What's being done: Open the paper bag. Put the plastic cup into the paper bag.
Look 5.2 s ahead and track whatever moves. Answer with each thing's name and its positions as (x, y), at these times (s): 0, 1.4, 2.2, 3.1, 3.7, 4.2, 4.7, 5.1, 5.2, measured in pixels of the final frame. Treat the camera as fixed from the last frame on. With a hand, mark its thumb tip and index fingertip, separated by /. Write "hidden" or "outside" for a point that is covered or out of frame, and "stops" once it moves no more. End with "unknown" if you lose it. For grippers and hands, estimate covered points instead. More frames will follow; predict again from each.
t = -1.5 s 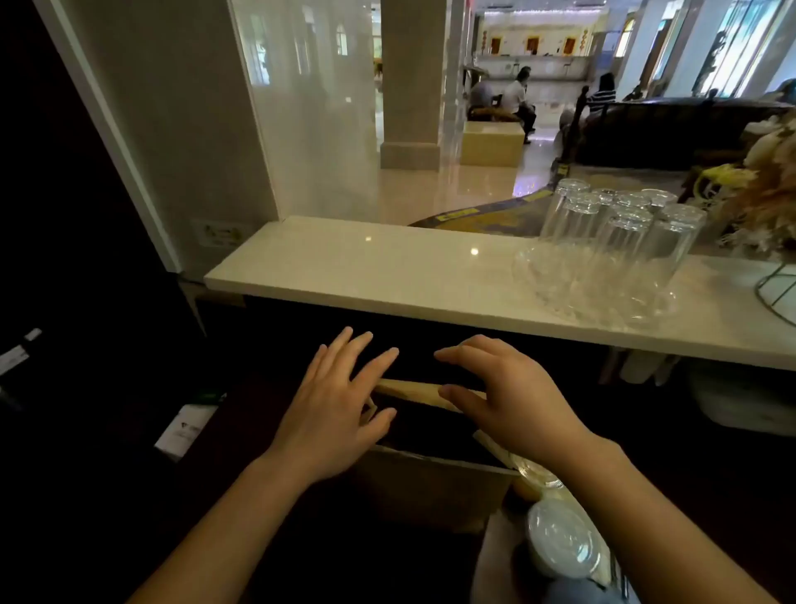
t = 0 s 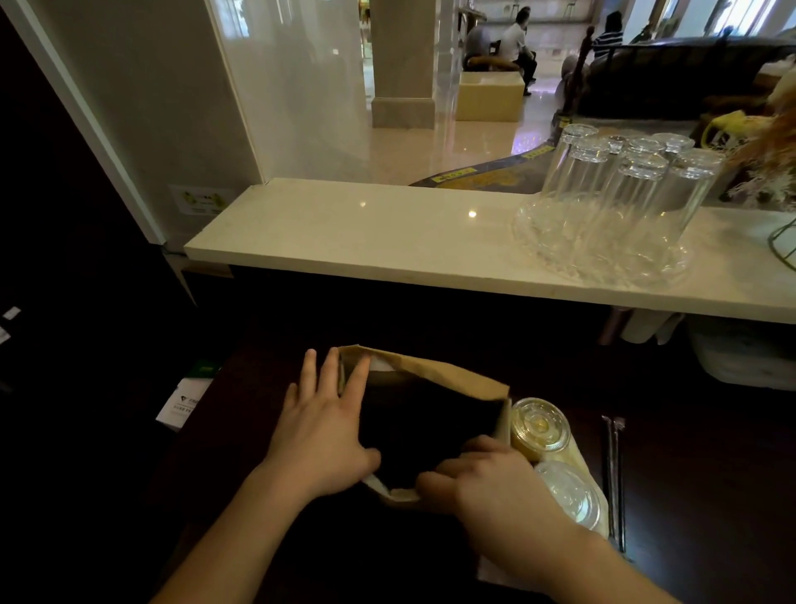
brown paper bag: (423, 430) (414, 390) (392, 396) (414, 378) (414, 381) (409, 379) (421, 383) stops
whitish lidded plastic cup: (566, 496) (544, 489) (417, 375) (384, 382) (387, 392) (396, 379) stops
plastic cup with orange food: (539, 428) (539, 428) (539, 428) (539, 428) (539, 428) (539, 428) (539, 428) (517, 416) (518, 413)
left hand: (385, 445)/(366, 344) (404, 416)/(362, 326) (407, 423)/(369, 327) (403, 418)/(365, 314) stops
right hand: (437, 502)/(428, 494) (520, 507)/(554, 449) (412, 408)/(408, 323) (386, 402)/(383, 360) (396, 396)/(392, 365) (404, 392)/(394, 380) (513, 411)/(526, 368) (512, 444)/(525, 388) (513, 441)/(528, 384)

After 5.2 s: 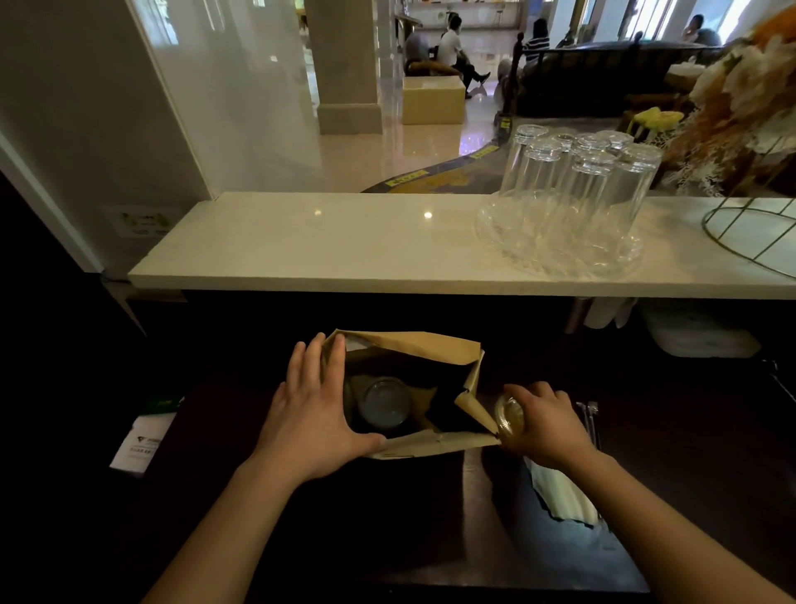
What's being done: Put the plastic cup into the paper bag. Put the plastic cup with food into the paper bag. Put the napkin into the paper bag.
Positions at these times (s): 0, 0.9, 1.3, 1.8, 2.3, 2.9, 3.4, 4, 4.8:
brown paper bag: (408, 399) (401, 394) (416, 390) (421, 388) (432, 383) (434, 382) (431, 383) (431, 389) (431, 393)
plastic cup with orange food: (511, 418) (395, 381) (420, 386) (422, 390) (427, 391) (428, 394) (434, 395) (443, 397) (443, 397)
white napkin: (562, 492) (562, 492) (562, 492) (562, 492) (562, 492) (562, 492) (562, 492) (562, 492) (550, 470)
left hand: (389, 435)/(337, 328) (395, 434)/(347, 324) (405, 430)/(359, 321) (410, 426)/(364, 318) (424, 423)/(377, 313) (428, 424)/(378, 311) (424, 425)/(376, 312) (425, 429)/(372, 314) (428, 432)/(374, 319)
right hand: (500, 441)/(508, 381) (390, 416)/(382, 338) (419, 406)/(419, 355) (441, 408)/(429, 357) (427, 400)/(428, 367) (434, 391)/(431, 367) (418, 386)/(416, 377) (533, 397)/(534, 391) (561, 457)/(562, 452)

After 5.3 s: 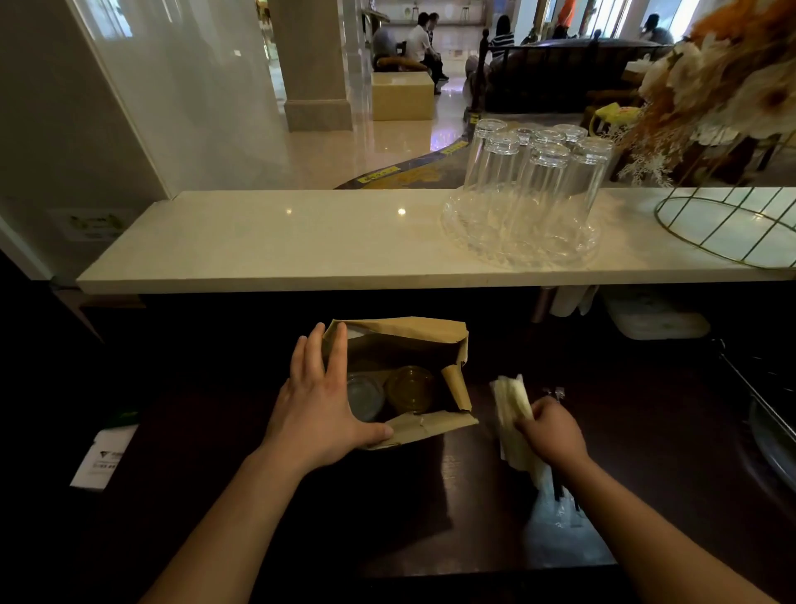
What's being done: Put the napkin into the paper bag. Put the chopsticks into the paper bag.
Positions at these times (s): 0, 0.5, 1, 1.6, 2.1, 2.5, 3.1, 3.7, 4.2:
white napkin: (516, 426) (517, 332) (410, 376) (368, 406) (366, 398) (364, 396) (372, 393) stops
wrapped dark chopsticks: (560, 473) (560, 473) (560, 473) (560, 473) (560, 473) (560, 473) (560, 473) (561, 448) (557, 434)
left hand: (395, 426)/(339, 316) (390, 427)/(332, 315) (380, 430)/(328, 316) (379, 429)/(330, 317) (386, 431)/(334, 318) (386, 424)/(332, 316) (396, 409)/(333, 312) stops
right hand: (519, 420)/(528, 421) (516, 326)/(530, 312) (416, 358)/(400, 336) (370, 403)/(359, 375) (369, 384)/(349, 359) (377, 385)/(356, 363) (498, 365)/(496, 353) (551, 449)/(572, 446) (546, 438)/(557, 441)

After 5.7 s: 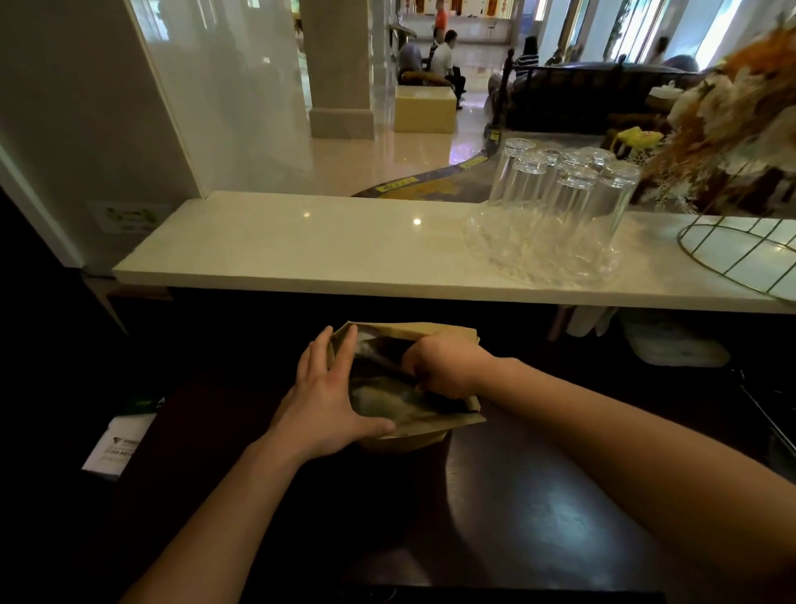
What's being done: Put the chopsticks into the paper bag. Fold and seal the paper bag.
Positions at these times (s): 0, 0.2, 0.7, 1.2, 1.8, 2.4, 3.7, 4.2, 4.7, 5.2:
wrapped dark chopsticks: (396, 371) (396, 389) (399, 401) (393, 391) (389, 389) (388, 386) hidden hidden hidden hidden
left hand: (395, 424)/(352, 321) (393, 426)/(349, 324) (398, 428)/(353, 325) (397, 432)/(354, 326) (398, 429)/(355, 324) (393, 415)/(347, 324) (343, 377)/(313, 343) (350, 360)/(320, 317) (346, 356)/(338, 338) (342, 357)/(336, 341)
right hand: (420, 382)/(412, 378) (421, 383)/(403, 382) (418, 396)/(410, 379) (409, 394)/(407, 387) (409, 395)/(397, 382) (412, 377)/(398, 375) (464, 375)/(456, 375) (461, 367)/(476, 331) (460, 356)/(455, 351) (463, 336)/(463, 319)

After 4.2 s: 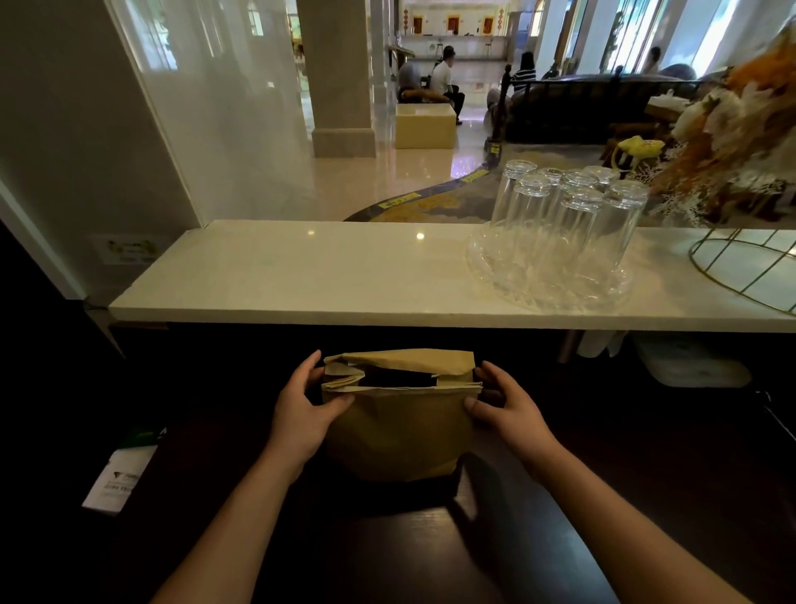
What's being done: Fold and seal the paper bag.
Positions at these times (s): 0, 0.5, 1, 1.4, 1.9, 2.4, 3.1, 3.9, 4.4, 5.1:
left hand: (351, 397)/(319, 351) (346, 392)/(338, 373) (343, 392)/(336, 375) (340, 395)/(336, 380) (345, 391)/(345, 372) (345, 386)/(345, 370) (348, 379)/(347, 364) (360, 368)/(358, 354) (387, 371)/(392, 354) (413, 363)/(415, 361)
right hand: (468, 402)/(483, 361) (466, 389)/(461, 384) (468, 370)/(468, 350) (451, 371)/(453, 364) (470, 384)/(466, 362) (458, 361)/(456, 347) (462, 372)/(455, 365) (438, 367)/(438, 349) (448, 366)/(447, 366) (422, 363)/(420, 364)

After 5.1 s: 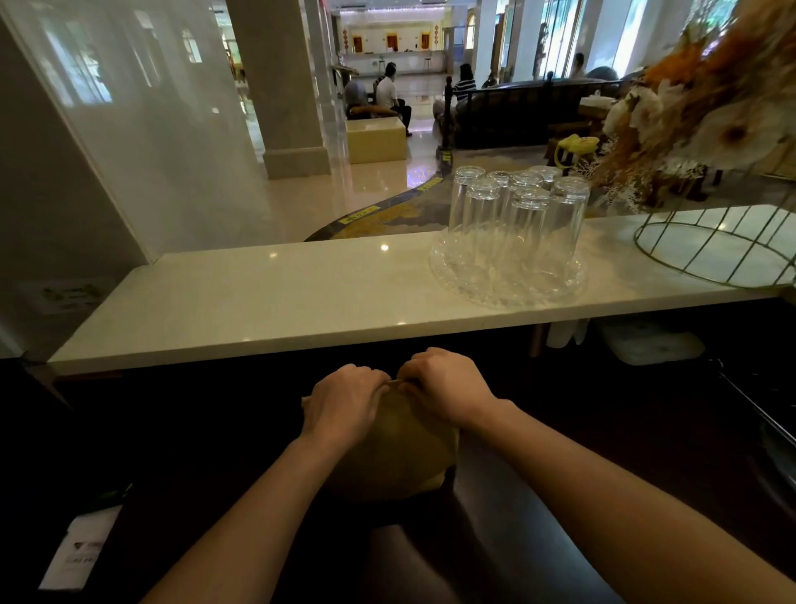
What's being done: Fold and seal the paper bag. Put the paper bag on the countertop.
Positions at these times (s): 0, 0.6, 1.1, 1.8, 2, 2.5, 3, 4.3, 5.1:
brown paper bag: (391, 440) (385, 443) (382, 445) (381, 447) (381, 443) (389, 441) (384, 438) (373, 387) (342, 243)
left hand: (388, 378)/(390, 375) (374, 383)/(376, 384) (328, 401)/(335, 399) (347, 402)/(343, 404) (332, 405)/(334, 404) (391, 384)/(385, 378) (321, 392)/(324, 393) (279, 310)/(267, 291) (281, 311)/(265, 296)
right hand: (398, 377)/(396, 378) (382, 391)/(383, 387) (423, 390)/(415, 387) (378, 398)/(383, 399) (417, 388)/(416, 385) (444, 386)/(433, 385) (397, 393)/(391, 366) (383, 334)/(373, 335) (351, 156)/(340, 149)

